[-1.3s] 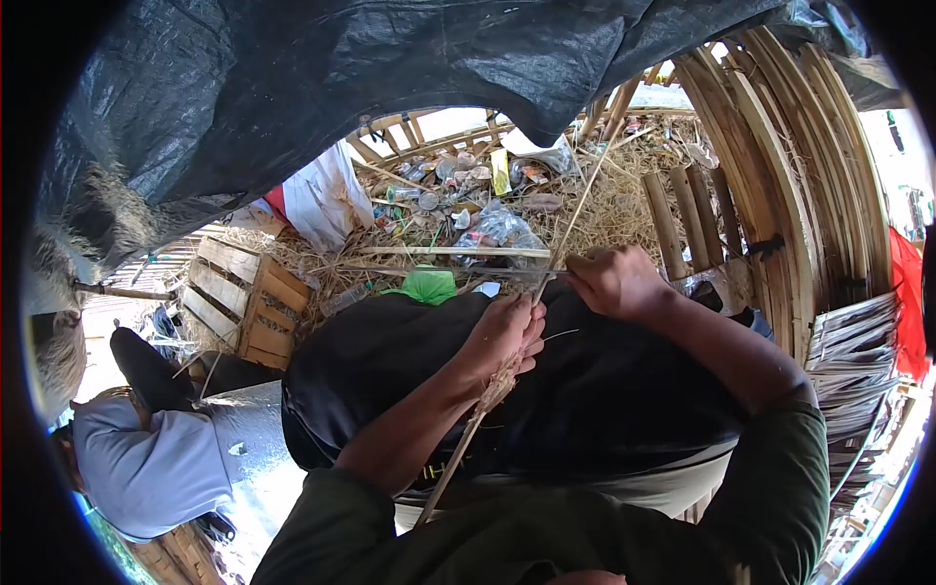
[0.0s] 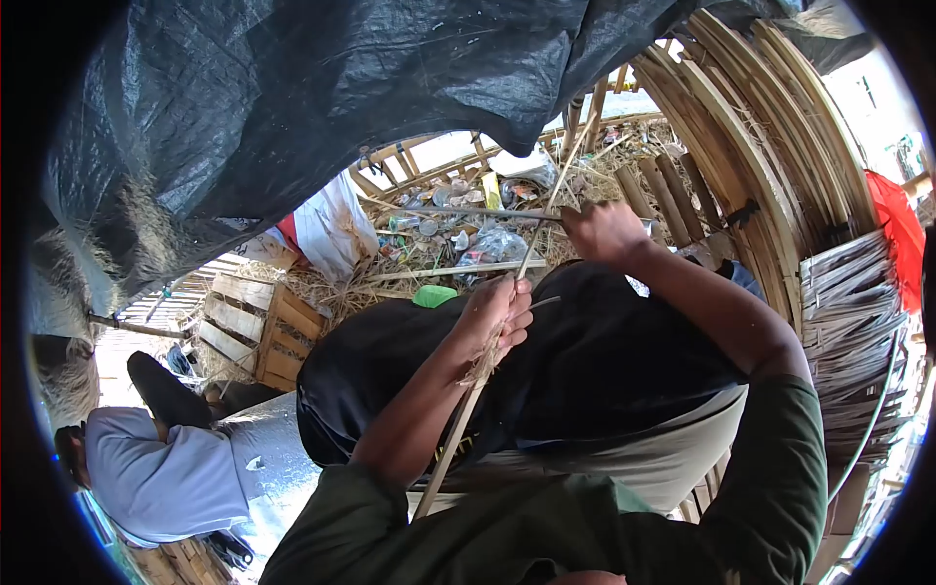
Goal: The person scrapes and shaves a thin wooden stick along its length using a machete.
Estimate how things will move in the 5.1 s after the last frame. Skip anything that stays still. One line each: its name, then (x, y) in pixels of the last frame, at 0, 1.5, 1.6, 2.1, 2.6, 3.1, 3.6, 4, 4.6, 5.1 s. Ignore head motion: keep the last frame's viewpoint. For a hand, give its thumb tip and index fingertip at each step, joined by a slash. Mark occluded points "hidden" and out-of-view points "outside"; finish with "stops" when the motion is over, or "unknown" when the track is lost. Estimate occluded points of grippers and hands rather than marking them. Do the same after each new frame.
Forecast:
thin wooden stick: (519, 278) (497, 274) (496, 274) (511, 277) (514, 283) (497, 277) (491, 280) (485, 276) (503, 282) (497, 273)
machete: (505, 214) (500, 230) (476, 234) (534, 182) (484, 250) (475, 248) (498, 202) (502, 191) (476, 245) (484, 227)
left hand: (521, 278)/(523, 292) (501, 265)/(505, 279) (500, 265)/(503, 282) (508, 271)/(515, 296) (510, 274)/(517, 300) (492, 267)/(503, 291) (488, 267)/(498, 290) (480, 264)/(492, 287) (499, 275)/(509, 299) (494, 266)/(500, 289)
right hand: (570, 231)/(575, 227) (564, 230)/(579, 231) (545, 238)/(559, 237) (579, 205)/(583, 203) (559, 252)/(565, 244) (554, 244)/(567, 240) (568, 214)/(574, 209) (571, 210)/(584, 212) (558, 238)/(560, 235) (556, 226)/(564, 217)

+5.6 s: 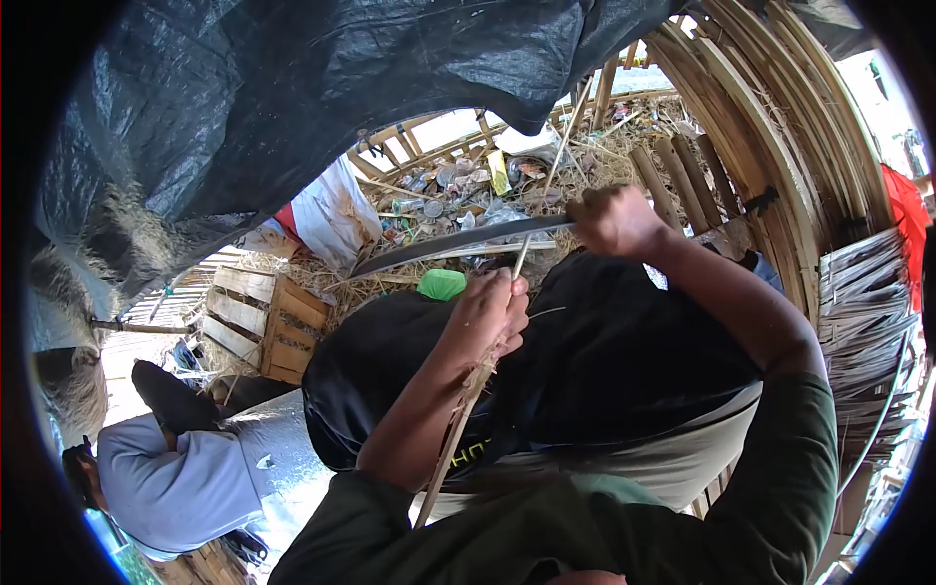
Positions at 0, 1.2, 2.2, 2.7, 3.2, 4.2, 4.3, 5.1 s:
thin wooden stick: (515, 275) (541, 283) (526, 273) (519, 273) (516, 271) (535, 280) (533, 282) (511, 267)
machete: (483, 234) (536, 221) (523, 187) (481, 253) (515, 181) (520, 172) (497, 179) (459, 252)
left hand: (509, 267)/(520, 293) (542, 266)/(545, 297) (519, 262)/(529, 293) (513, 261)/(519, 290) (514, 260)/(517, 292) (528, 255)/(538, 290) (527, 251)/(540, 282) (516, 252)/(518, 281)
right hand: (574, 218)/(582, 211) (610, 249)/(628, 229) (573, 228)/(604, 206) (551, 256)/(592, 241) (578, 201)/(601, 189) (546, 243)/(566, 252) (541, 253)/(564, 258) (539, 248)/(579, 238)

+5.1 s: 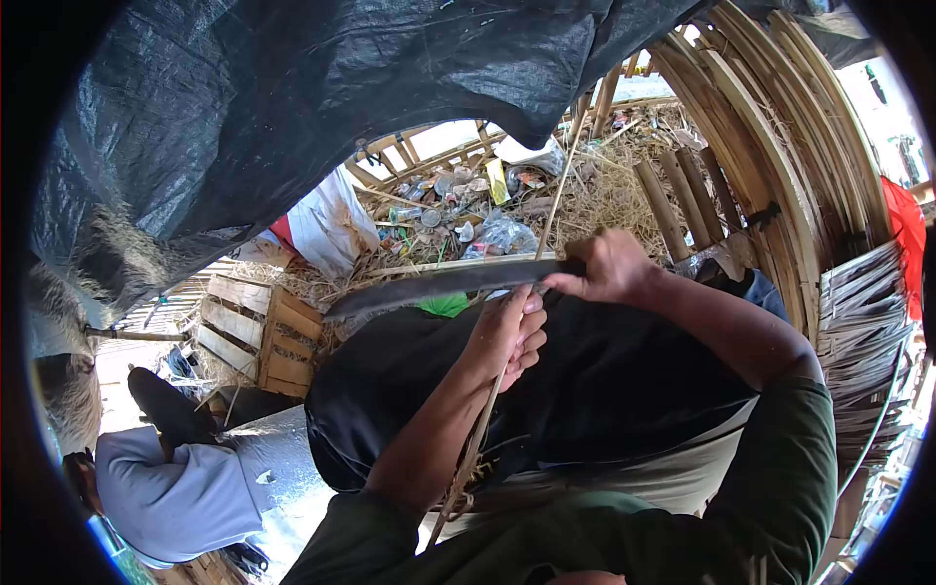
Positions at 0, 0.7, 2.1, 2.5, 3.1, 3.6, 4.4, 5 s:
thin wooden stick: (524, 297) (533, 296) (510, 291) (510, 289) (533, 300) (557, 312) (568, 337) (534, 336)
machete: (468, 278) (495, 241) (468, 273) (475, 239) (530, 191) (608, 152) (638, 140) (678, 131)
left hand: (529, 281)/(531, 312) (532, 286)/(529, 314) (511, 278)/(509, 307) (505, 277)/(504, 306) (535, 292)/(533, 321) (555, 305)/(551, 337) (569, 327)/(562, 359) (537, 310)/(537, 354)
right hand: (551, 276)/(589, 263) (568, 262)/(605, 255) (547, 271)/(589, 260) (561, 250)/(593, 248) (588, 221)/(628, 212) (632, 168)/(661, 195) (667, 165)/(692, 174) (701, 226)/(705, 222)

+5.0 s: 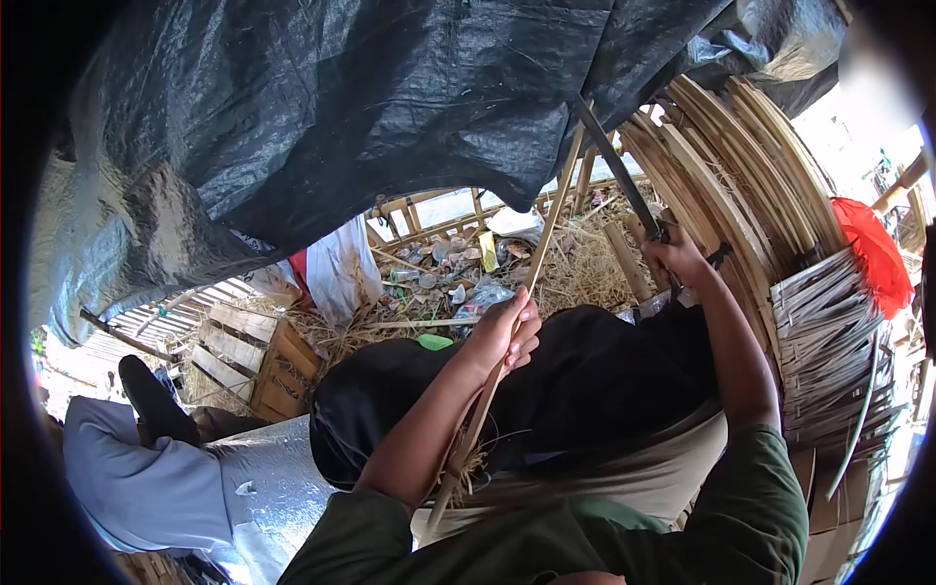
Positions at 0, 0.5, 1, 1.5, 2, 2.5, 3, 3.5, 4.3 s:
thin wooden stick: (522, 307) (526, 302) (557, 287) (531, 288) (510, 285) (506, 288) (500, 300) (511, 296) (525, 301)
machete: (623, 178) (609, 184) (631, 157) (535, 262) (523, 268) (523, 265) (521, 267) (533, 275) (493, 304)
left hand: (524, 287)/(524, 322) (522, 285)/(546, 304) (550, 312)/(555, 323) (527, 288)/(547, 281) (506, 268)/(522, 290) (504, 278)/(507, 295) (505, 286)/(508, 302) (520, 287)/(524, 311) (532, 285)/(531, 307)
right hand: (646, 245)/(650, 244) (626, 239)/(629, 245) (644, 231)/(644, 230) (616, 268)/(614, 249) (613, 273)/(608, 257) (615, 273)/(610, 255) (615, 273)/(609, 255) (616, 274)/(611, 258) (559, 302)/(581, 287)

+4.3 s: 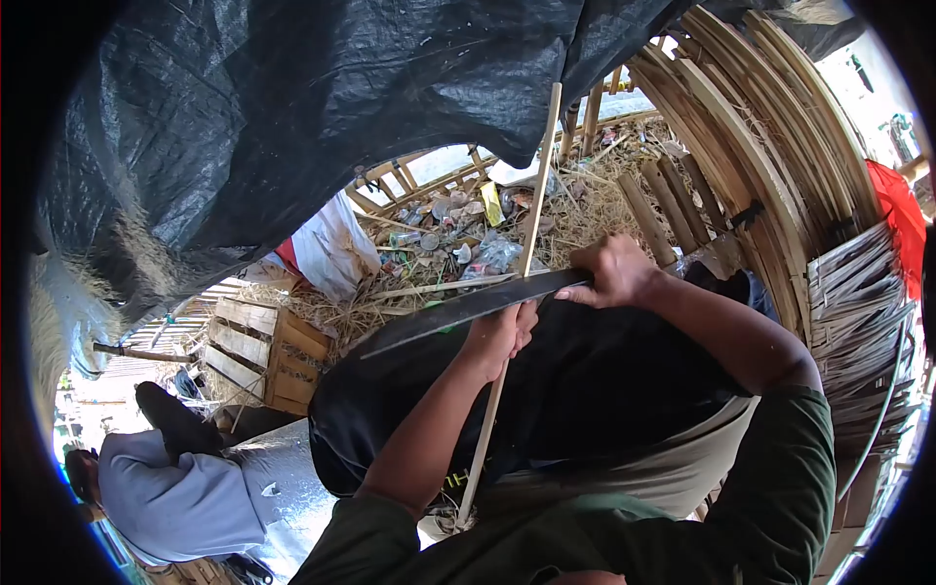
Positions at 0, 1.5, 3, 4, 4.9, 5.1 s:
machete: (483, 301) (480, 272) (463, 266) (469, 281) (482, 232) (488, 248)
left hand: (526, 281)/(526, 308) (519, 265)/(523, 297) (510, 267)/(521, 287) (521, 283)/(530, 302) (526, 286)/(532, 309) (527, 288)/(533, 309)
right hand: (562, 296)/(589, 272) (557, 258)/(577, 237) (533, 277)/(564, 264) (536, 290)/(571, 275) (545, 253)/(580, 254) (550, 256)/(588, 252)

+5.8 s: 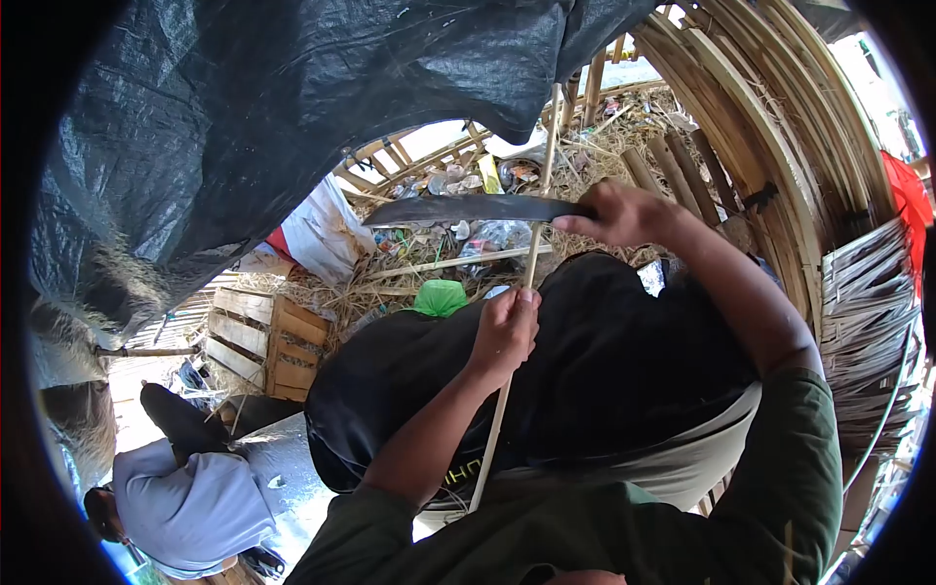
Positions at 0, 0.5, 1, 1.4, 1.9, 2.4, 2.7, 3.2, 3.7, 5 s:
thin wooden stick: (526, 292) (527, 292) (531, 292) (531, 289) (536, 292) (538, 294) (541, 295) (533, 298) (544, 300) (539, 287)
machete: (494, 208) (497, 240) (508, 185) (512, 201) (540, 136) (531, 177) (563, 130) (525, 167) (567, 100) (565, 109)
left hand: (531, 287)/(534, 312) (530, 294)/(535, 319) (535, 296)/(542, 320) (533, 295)/(539, 321) (539, 299)/(543, 326) (538, 301)/(544, 330) (541, 301)/(544, 333) (534, 304)/(535, 328) (544, 312)/(542, 332) (534, 285)/(544, 318)
right hand: (560, 230)/(594, 229) (565, 244)/(593, 231) (567, 217)/(603, 214) (577, 206)/(608, 201) (591, 165)/(631, 174) (598, 176)/(634, 173) (614, 161)/(641, 159) (588, 195)/(612, 193) (613, 153)/(644, 164) (612, 136)/(642, 153)

